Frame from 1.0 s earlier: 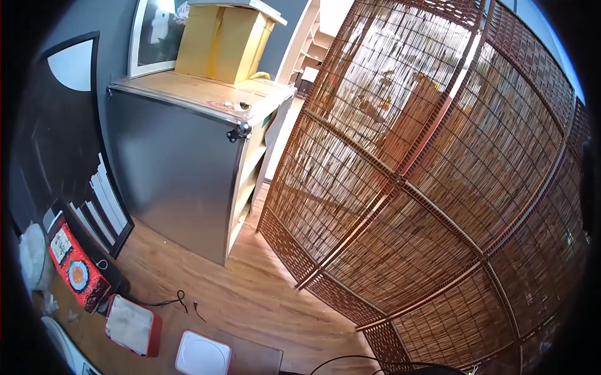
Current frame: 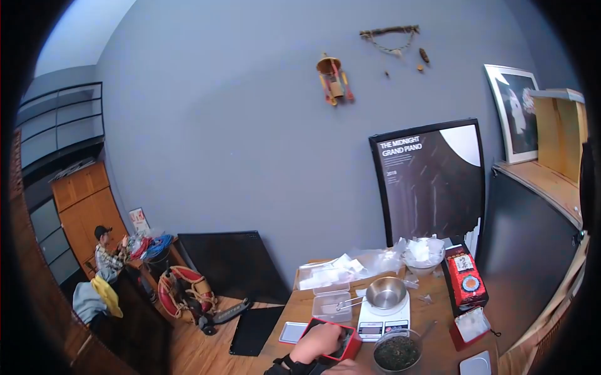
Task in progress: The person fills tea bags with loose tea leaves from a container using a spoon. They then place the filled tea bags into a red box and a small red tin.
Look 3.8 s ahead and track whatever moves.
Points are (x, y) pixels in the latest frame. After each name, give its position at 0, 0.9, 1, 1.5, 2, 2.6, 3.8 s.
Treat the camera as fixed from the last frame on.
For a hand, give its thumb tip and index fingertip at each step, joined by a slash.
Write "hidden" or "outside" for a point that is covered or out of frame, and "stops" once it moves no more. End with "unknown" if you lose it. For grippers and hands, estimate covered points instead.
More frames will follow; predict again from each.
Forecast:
white filled tea bag: hidden hidden hidden (336, 345) (338, 341) (349, 326) (348, 323)
left hand: (338, 342)/(339, 340) (341, 343)/(340, 340) (339, 341)/(337, 340) (323, 341)/(327, 337) (328, 337)/(329, 333) (350, 342)/(353, 322) (342, 329)/(342, 308)
right hand: outside (329, 366)/(330, 356) (333, 364)/(334, 354) (340, 355)/(342, 343) (340, 347)/(344, 326) (348, 338)/(360, 311) (357, 334)/(361, 326)

